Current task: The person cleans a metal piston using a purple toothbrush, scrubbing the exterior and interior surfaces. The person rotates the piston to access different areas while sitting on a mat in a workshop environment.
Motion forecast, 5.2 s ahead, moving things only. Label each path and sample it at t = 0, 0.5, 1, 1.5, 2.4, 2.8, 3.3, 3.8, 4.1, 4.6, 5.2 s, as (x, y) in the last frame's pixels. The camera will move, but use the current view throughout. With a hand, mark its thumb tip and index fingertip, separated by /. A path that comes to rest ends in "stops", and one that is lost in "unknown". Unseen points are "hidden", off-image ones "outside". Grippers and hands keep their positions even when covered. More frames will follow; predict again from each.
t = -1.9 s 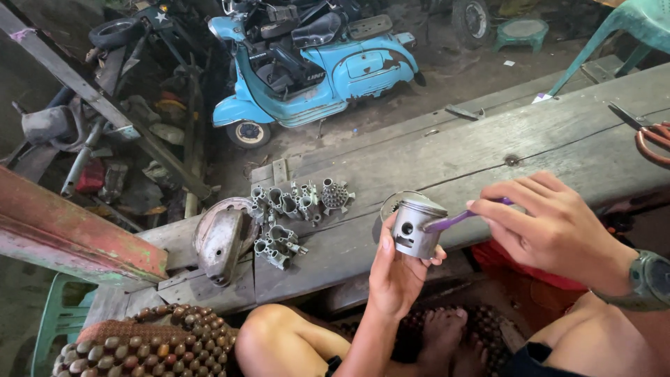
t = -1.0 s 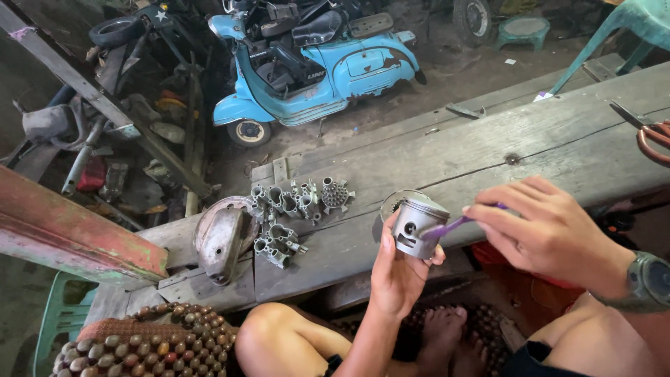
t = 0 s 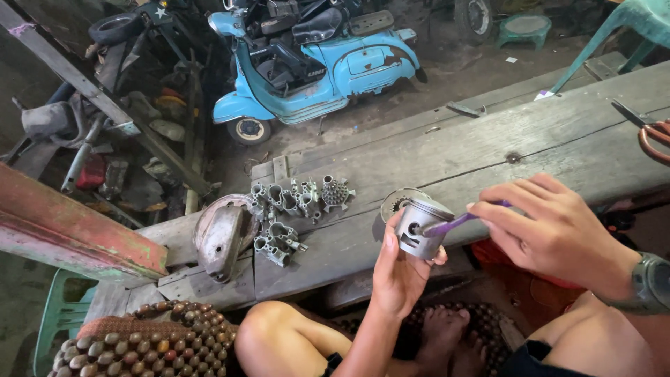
purple toothbrush: (466, 218) (459, 231) (469, 216) (462, 231) (462, 228) (461, 229) (469, 215) (464, 226) (463, 229) (469, 219) (471, 219)

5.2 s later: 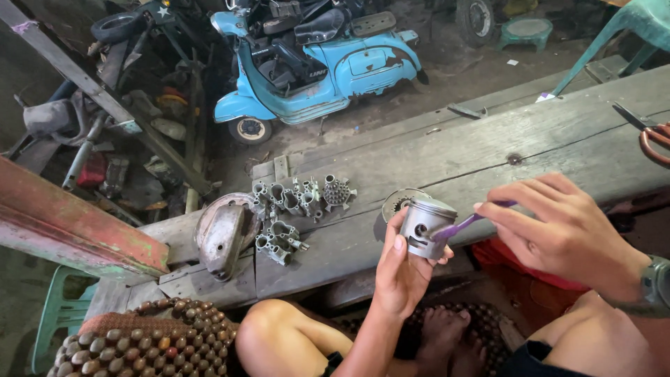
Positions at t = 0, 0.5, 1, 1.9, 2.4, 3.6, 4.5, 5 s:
purple toothbrush: (472, 219) (465, 231) (471, 221) (468, 226) (469, 227) (469, 228) (466, 232) (472, 222)

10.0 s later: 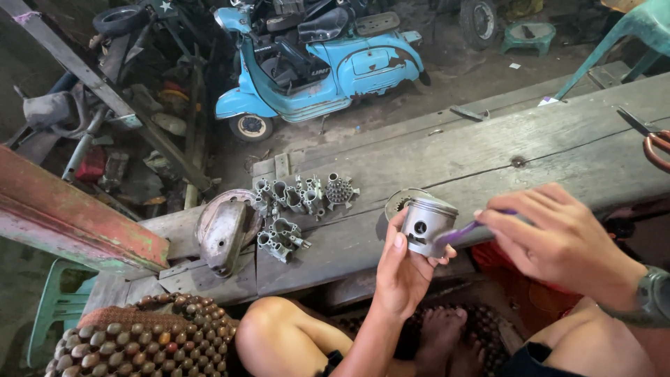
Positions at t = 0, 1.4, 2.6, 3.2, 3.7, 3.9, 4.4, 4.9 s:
left hand: (403, 238)/(413, 211) (402, 239)/(414, 212) (401, 235)/(418, 212) (397, 234)/(416, 212) (397, 234)/(417, 213) (397, 235)/(416, 212) (399, 235)/(418, 213) (402, 232)/(431, 213)

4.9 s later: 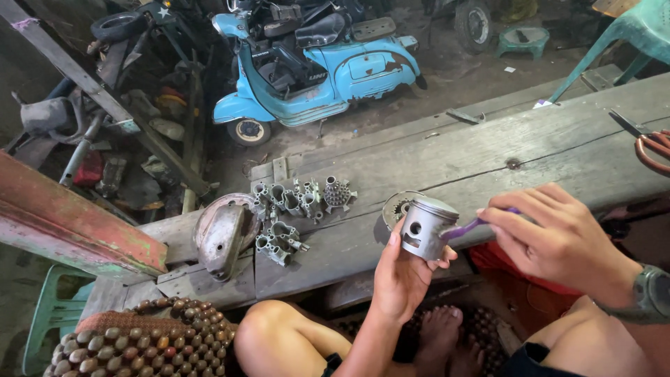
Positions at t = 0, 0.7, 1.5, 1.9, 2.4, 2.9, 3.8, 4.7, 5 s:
purple toothbrush: (478, 221) (474, 225) (478, 221) (479, 220) (473, 232) (477, 226) (464, 239) (480, 219) (475, 224)
left hand: (399, 234)/(428, 215) (421, 249)/(419, 212) (420, 247)/(413, 206) (403, 238)/(420, 208) (406, 240)/(414, 213) (400, 237)/(420, 213) (396, 236)/(415, 211) (403, 240)/(424, 220) (401, 239)/(423, 217)
right hand: (496, 222)/(482, 217) (491, 226)/(479, 219) (494, 223)/(481, 216) (497, 222)/(482, 216) (490, 229)/(480, 223) (493, 224)/(481, 219) (484, 233)/(474, 227) (498, 219)/(481, 212) (494, 223)/(479, 217)

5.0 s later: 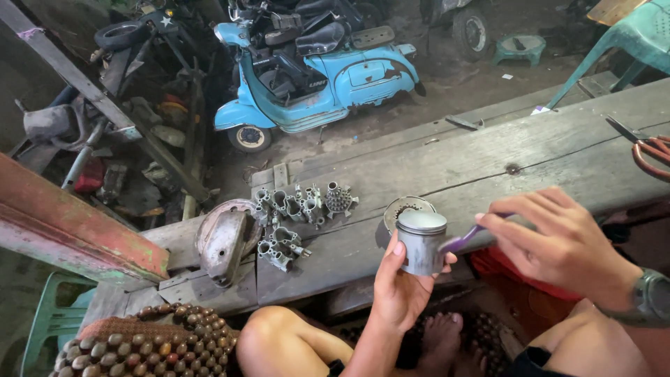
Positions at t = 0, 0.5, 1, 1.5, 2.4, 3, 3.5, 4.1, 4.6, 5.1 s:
silver metal piston: (421, 242) (423, 242) (423, 242) (424, 244) (422, 247) (424, 248) (427, 244) (427, 245) (425, 247) (408, 253)
purple toothbrush: (476, 228) (473, 236) (475, 230) (467, 241) (478, 227) (481, 225) (464, 248) (467, 241) (463, 238) (442, 249)
left hand: (403, 244)/(425, 222) (407, 245)/(431, 225) (406, 245)/(433, 233) (404, 243)/(442, 233) (400, 246)/(440, 237) (403, 249)/(443, 238) (409, 247)/(436, 228) (408, 248)/(439, 234) (404, 247)/(446, 236) (382, 254)/(434, 244)
right hand: (495, 227)/(480, 221) (497, 229)/(480, 223) (498, 226)/(480, 220) (493, 230)/(472, 225) (498, 224)/(478, 219) (500, 226)/(477, 220) (488, 235)/(471, 230) (494, 232)/(474, 225) (491, 233)/(471, 225) (490, 241)/(458, 230)

